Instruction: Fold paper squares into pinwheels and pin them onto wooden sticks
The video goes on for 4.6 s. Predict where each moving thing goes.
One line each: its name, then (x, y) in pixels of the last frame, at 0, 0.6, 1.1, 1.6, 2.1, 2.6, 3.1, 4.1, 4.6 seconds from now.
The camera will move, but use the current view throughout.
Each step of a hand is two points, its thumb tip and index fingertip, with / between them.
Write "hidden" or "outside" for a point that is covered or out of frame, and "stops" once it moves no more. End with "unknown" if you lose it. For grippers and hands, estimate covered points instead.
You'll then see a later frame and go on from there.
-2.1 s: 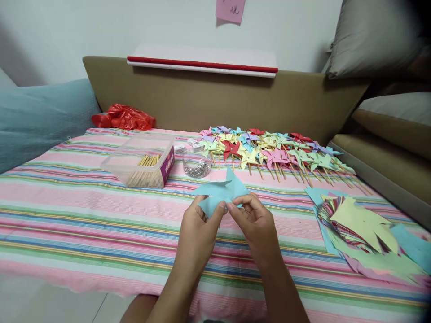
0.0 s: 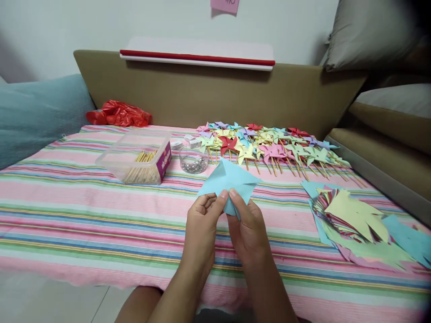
light blue pinwheel paper: (230, 186) (204, 184) (212, 182) (220, 183) (223, 183) (230, 196) (230, 208) (235, 189) (235, 190)
left hand: (229, 191)/(228, 194) (204, 183)/(202, 188) (215, 186)/(210, 199) (223, 192)/(219, 200) (223, 193)/(219, 204) (222, 203)/(219, 210) (224, 208)/(212, 219) (229, 192)/(234, 200) (234, 196)/(233, 191)
right hand: (231, 189)/(230, 186) (217, 210)/(214, 202) (228, 195)/(225, 197) (227, 192)/(229, 197) (227, 193)/(232, 200) (227, 201)/(227, 193) (227, 207)/(222, 203) (236, 190)/(234, 188) (232, 192)/(231, 190)

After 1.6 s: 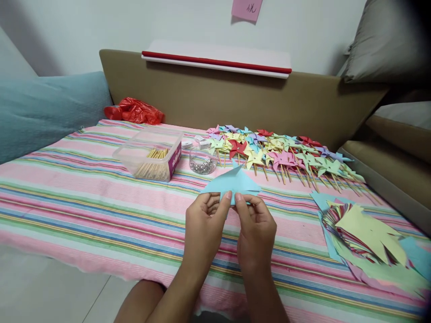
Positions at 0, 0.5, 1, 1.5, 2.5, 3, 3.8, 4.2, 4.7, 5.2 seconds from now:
light blue pinwheel paper: (232, 185) (235, 185) (241, 198) (240, 210) (246, 192) (246, 193) (249, 193) (249, 192) (241, 192) (217, 185)
left hand: (235, 193)/(230, 201) (235, 195)/(230, 205) (232, 204)/(229, 211) (234, 210)/(222, 220) (241, 194)/(245, 203) (246, 199)/(244, 194) (246, 198)/(244, 196) (246, 199)/(243, 198) (237, 191)/(236, 200) (216, 183)/(213, 189)
right hand: (239, 194)/(239, 200) (238, 195)/(242, 202) (237, 203)/(237, 195) (237, 209)/(231, 205) (246, 193)/(244, 191) (243, 195)/(242, 192) (248, 193)/(244, 190) (247, 193)/(246, 194) (240, 195)/(237, 190) (226, 209)/(228, 192)

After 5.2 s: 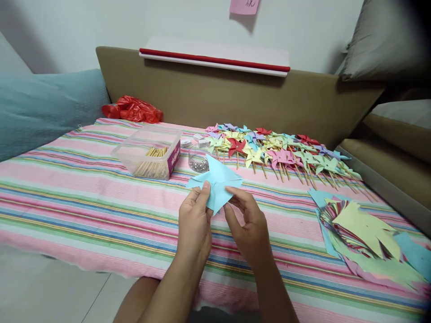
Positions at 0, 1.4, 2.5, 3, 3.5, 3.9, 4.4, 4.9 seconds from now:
light blue pinwheel paper: (215, 183) (233, 186) (234, 196) (236, 198) (242, 188) (234, 189) (214, 185) (223, 186)
left hand: (215, 181)/(212, 187) (236, 192)/(231, 192) (235, 197)/(224, 183) (236, 199)/(226, 189) (245, 195)/(240, 200) (234, 190)/(233, 197) (214, 183)/(212, 190) (226, 186)/(220, 200)
right hand: (225, 206)/(227, 189) (233, 195)/(243, 197) (239, 200)/(234, 197) (237, 201)/(233, 197) (241, 192)/(234, 194) (234, 193)/(230, 191) (228, 207)/(225, 199) (237, 195)/(233, 199)

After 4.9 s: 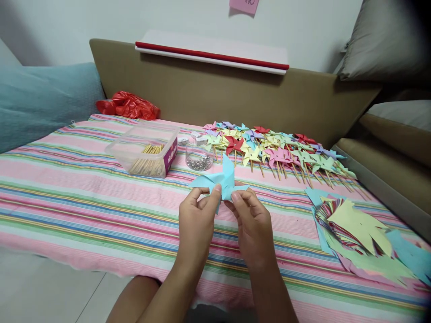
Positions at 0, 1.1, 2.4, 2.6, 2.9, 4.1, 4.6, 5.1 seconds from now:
light blue pinwheel paper: (220, 184) (229, 184) (115, 178) (122, 178) (122, 178) (161, 162) (209, 131) (224, 167)
left hand: (223, 184)/(216, 198) (233, 190)/(220, 204) (119, 182)/(112, 172) (123, 184)/(119, 177) (125, 184)/(122, 178) (160, 163)/(167, 167) (209, 134)/(207, 150) (227, 169)/(219, 183)
right hand: (234, 193)/(230, 198) (233, 193)/(233, 199) (210, 153)/(205, 152) (198, 155)/(198, 154) (198, 160)/(199, 156) (254, 192)/(252, 191) (247, 206)/(247, 192) (264, 177)/(260, 177)

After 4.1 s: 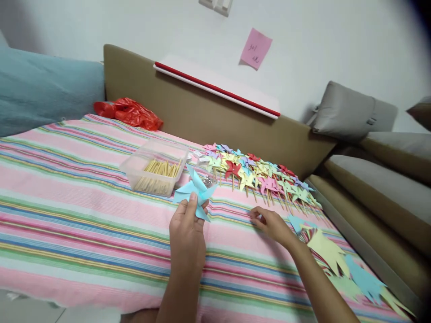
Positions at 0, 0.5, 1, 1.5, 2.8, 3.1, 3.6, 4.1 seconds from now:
light blue pinwheel paper: (196, 191) (253, 178) (244, 199) (257, 211) (267, 217) (268, 219) (270, 222) (270, 228)
small metal pin: hidden hidden (271, 206) (261, 219) (266, 223) (268, 224) hidden hidden
left hand: (198, 193)/(198, 195) (257, 183)/(247, 191) (248, 202)/(238, 212) (259, 215)/(251, 227) (266, 225)/(267, 221) (266, 226)/(266, 221) (264, 227)/(268, 224) (257, 229)/(268, 225)
right hand: (256, 218)/(252, 216) (248, 231)/(247, 217) (277, 212)/(271, 211) (266, 222)/(262, 224) (269, 225)/(268, 225) (274, 223)/(276, 211) (270, 225)/(264, 220) (269, 226)/(267, 223)

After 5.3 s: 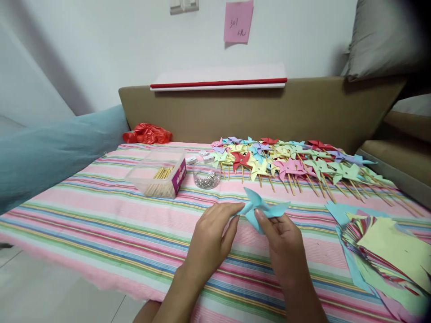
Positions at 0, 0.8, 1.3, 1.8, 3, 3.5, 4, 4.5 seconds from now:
light blue pinwheel paper: (256, 209) (254, 206) (254, 208) (253, 207) (282, 237) (271, 239) (269, 235) (273, 222)
wooden stick: hidden hidden hidden (165, 144) (264, 218) (261, 220) (265, 220) (273, 217)
left hand: (238, 219)/(247, 207) (195, 189)/(195, 179) unknown
right hand: (255, 210)/(253, 203) (254, 209)/(252, 211) (255, 209)/(251, 205) (255, 207)/(249, 205) (284, 227)/(288, 228) (283, 227)/(281, 227) (283, 226)/(281, 227) (284, 217)/(281, 218)

